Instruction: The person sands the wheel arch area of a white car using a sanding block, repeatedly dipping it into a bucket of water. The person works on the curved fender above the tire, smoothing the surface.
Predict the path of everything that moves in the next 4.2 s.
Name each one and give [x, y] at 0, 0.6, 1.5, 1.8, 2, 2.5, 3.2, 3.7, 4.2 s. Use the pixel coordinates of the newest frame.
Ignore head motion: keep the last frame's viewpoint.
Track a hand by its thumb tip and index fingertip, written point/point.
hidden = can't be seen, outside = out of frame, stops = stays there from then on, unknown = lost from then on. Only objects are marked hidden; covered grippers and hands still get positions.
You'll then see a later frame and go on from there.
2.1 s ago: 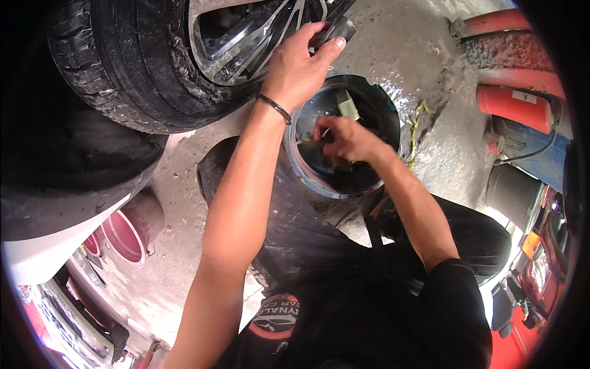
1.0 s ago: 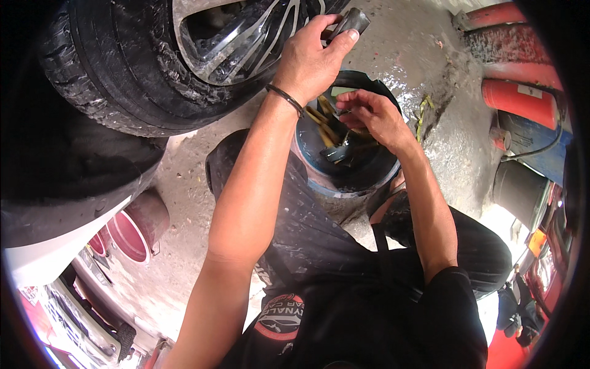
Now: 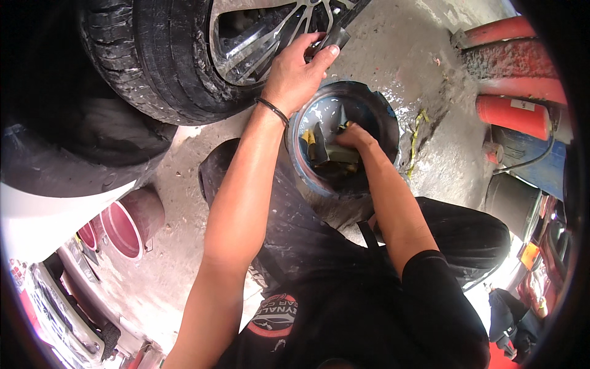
dark gray sanding block: [332, 42] [345, 36] [321, 99] [342, 94] [333, 69] [333, 59] [333, 67] [339, 59] [307, 91]
bunch of gray and yellow sandpaper sheets: [327, 148] [338, 128] hidden hidden hidden hidden hidden hidden hidden
left hand: [338, 51]/[326, 42] [351, 46]/[340, 37] [327, 105]/[310, 82] [345, 106]/[336, 76] [340, 79]/[330, 60] [337, 67]/[327, 57] [336, 76]/[323, 64] [346, 71]/[326, 61] [339, 112]/[278, 93]
right hand: [336, 137]/[340, 130] [350, 129]/[354, 111] [330, 144]/[333, 139] [327, 148]/[327, 133] [337, 145]/[335, 123] [349, 122]/[354, 120] [369, 111]/[375, 101] [322, 158]/[315, 134] [322, 147]/[315, 139]

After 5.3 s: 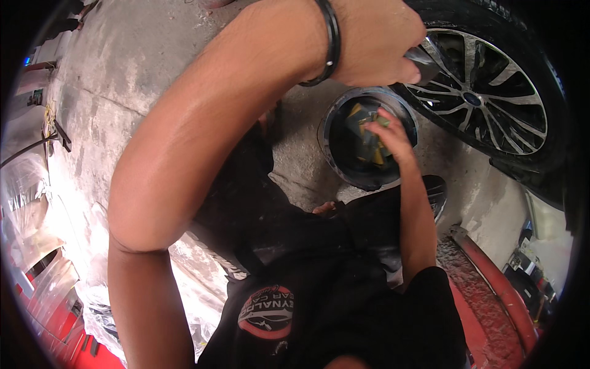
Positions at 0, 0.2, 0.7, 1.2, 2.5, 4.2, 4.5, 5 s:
dark gray sanding block: [420, 65] [404, 59] [410, 82] [411, 78] [420, 75] hidden hidden [433, 91]
green sanding block: [382, 121] [348, 152] [365, 147] [381, 142] stops
bunch of gray and yellow sandpaper sheets: hidden hidden hidden [361, 150] [361, 150] hidden hidden [384, 130]
left hand: [415, 73]/[390, 47] [390, 65]/[366, 41] [400, 91]/[380, 66] [397, 82]/[395, 53] [410, 81]/[401, 53] [432, 132]/[420, 98] [433, 116]/[421, 87] [422, 94]/[423, 69]
right hand: [365, 127]/[373, 113] [343, 163]/[347, 143] [346, 128]/[350, 120] [381, 119]/[384, 119] [361, 135]/[359, 130] [354, 122]/[354, 113] [357, 118]/[355, 109] [384, 127]/[386, 123]

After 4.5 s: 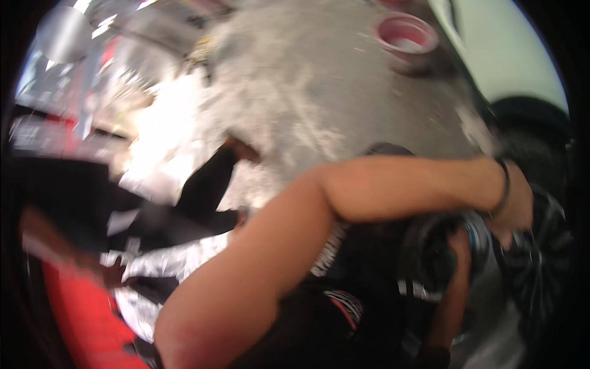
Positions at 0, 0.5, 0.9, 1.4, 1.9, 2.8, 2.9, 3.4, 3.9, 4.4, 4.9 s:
bunch of gray and yellow sandpaper sheets: hidden [467, 245] [462, 244] [448, 244] [462, 239] [462, 239] [462, 239] [462, 239] [462, 239] [462, 239] [449, 236]
worn black rectangular sanding pad: hidden hidden hidden hidden hidden [479, 247] [481, 250] [481, 240] [476, 227] [476, 227] hidden
left hand: [501, 246]/[504, 225] [503, 229]/[512, 212] [505, 226]/[506, 208] [508, 222]/[512, 201] [509, 230]/[511, 210] [512, 230]/[514, 211] [511, 232]/[514, 213] [512, 232]/[516, 211] [509, 226]/[513, 208] [512, 231]/[519, 209] [514, 224]/[517, 204]
right hand: [448, 231]/[452, 223] [465, 248]/[467, 246] [464, 244]/[470, 249] [452, 236]/[447, 245] [441, 252]/[448, 254] [451, 256]/[458, 251] [454, 257]/[459, 253] [472, 246]/[463, 239] [481, 243]/[467, 243] [434, 262]/[439, 259] [430, 248]/[427, 247]

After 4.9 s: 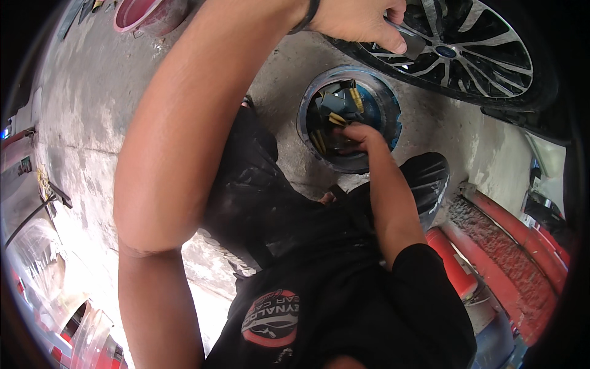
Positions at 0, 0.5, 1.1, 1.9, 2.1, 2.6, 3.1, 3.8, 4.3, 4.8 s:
dark gray sanding block: [408, 41] [418, 59] [404, 51] [405, 57] [408, 60] [398, 55] [361, 41] [348, 139] [314, 89] [330, 90]
bunch of gray and yellow sandpaper sheets: [336, 116] [341, 116] [341, 116] [355, 116] [355, 109] [348, 109] [353, 109] [378, 120] [382, 116] [392, 121]
left hand: [402, 46]/[384, 21] [406, 58]/[390, 35] [395, 54]/[384, 30] [400, 61]/[385, 37] [402, 62]/[388, 38] [393, 58]/[380, 35] [363, 57]/[349, 26] [351, 144]/[344, 136] [333, 74]/[326, 85] [339, 86]/[332, 92]
right hand: [335, 131]/[333, 131] [358, 107]/[354, 127] [354, 120]/[346, 109] [345, 138]/[353, 126] [345, 138]/[358, 124] [350, 114]/[351, 107] [336, 108]/[340, 100] [351, 108]/[346, 107] [360, 96]/[361, 77] [367, 107]/[371, 99]

